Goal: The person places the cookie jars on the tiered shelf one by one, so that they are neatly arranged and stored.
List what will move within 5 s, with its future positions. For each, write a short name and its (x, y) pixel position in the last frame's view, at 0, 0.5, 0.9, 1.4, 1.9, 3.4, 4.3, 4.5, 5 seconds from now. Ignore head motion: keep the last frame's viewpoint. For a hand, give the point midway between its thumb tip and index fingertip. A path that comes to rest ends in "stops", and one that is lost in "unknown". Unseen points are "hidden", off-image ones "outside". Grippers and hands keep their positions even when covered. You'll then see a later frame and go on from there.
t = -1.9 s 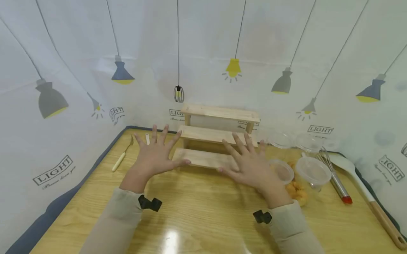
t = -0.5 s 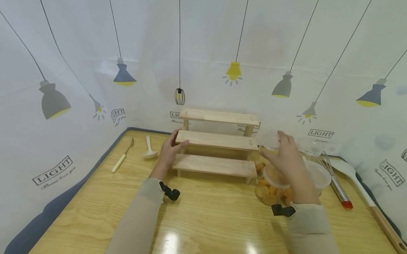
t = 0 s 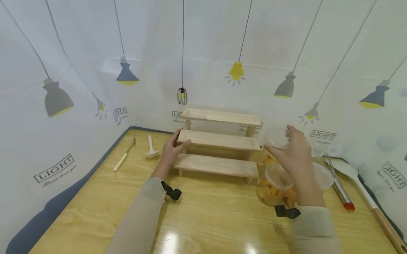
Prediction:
tall clear cookie jar: (272, 150) (275, 142) (256, 124) (221, 102) (211, 98) (212, 93) stops
short clear cookie jar: (274, 185) (274, 185) (274, 185) (274, 185) (274, 185) (274, 185) (274, 185) (274, 185) (265, 194)
right hand: (274, 135) (276, 125) (254, 108) (225, 85) (209, 98) (216, 102) (253, 140) (257, 160) (261, 179)

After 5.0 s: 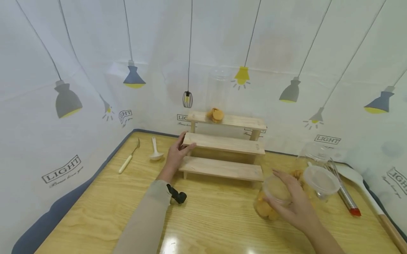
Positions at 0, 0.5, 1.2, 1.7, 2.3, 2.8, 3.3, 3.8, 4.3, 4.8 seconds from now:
short clear cookie jar: (272, 198) (271, 196) (271, 197) (271, 198) (276, 196) (277, 185) (268, 149) (257, 119) (247, 118) (248, 115)
right hand: (266, 183) (269, 189) (267, 191) (269, 192) (273, 190) (274, 181) (265, 144) (254, 112) (245, 112) (249, 111)

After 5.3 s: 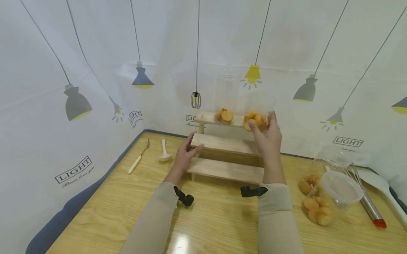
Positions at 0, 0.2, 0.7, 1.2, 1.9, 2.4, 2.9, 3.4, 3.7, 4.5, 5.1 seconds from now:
wide clear cookie jar with frosted lid: (330, 199) (330, 199) (330, 199) (330, 199) (330, 199) (330, 199) (330, 199) (330, 199) (330, 198) (325, 199) (322, 202)
right hand: (258, 115) (259, 118) (260, 119) (262, 121) (264, 119) (267, 113) (284, 123) (328, 160) (338, 182) (323, 190) (321, 195)

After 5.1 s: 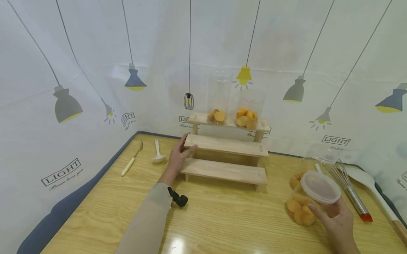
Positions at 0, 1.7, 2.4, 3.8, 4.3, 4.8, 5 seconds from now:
wide clear cookie jar with frosted lid: (312, 199) (306, 176) (272, 158) (230, 133) (224, 132) (221, 130) (221, 130)
right hand: (310, 192) (304, 167) (271, 148) (232, 127) (228, 131) (226, 132) (225, 133)

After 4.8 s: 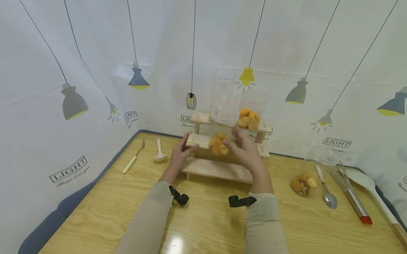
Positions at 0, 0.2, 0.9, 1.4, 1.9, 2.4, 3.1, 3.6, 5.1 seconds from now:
clear cookie jar with transparent lid: (314, 169) (314, 169) (314, 169) (314, 169) (314, 169) (314, 169) (311, 169) (311, 170) (292, 142)
right hand: (228, 132) (227, 133) (227, 132) (232, 130) (268, 133) (324, 161) (304, 170) (301, 171) (285, 145)

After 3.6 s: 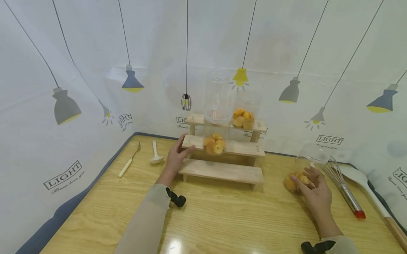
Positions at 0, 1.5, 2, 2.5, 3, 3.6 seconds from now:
clear cookie jar with transparent lid: (305, 167) (286, 141) (273, 139) (265, 138) (257, 135) hidden
right hand: (296, 169) (279, 143) (266, 141) (261, 140) (256, 139) unknown

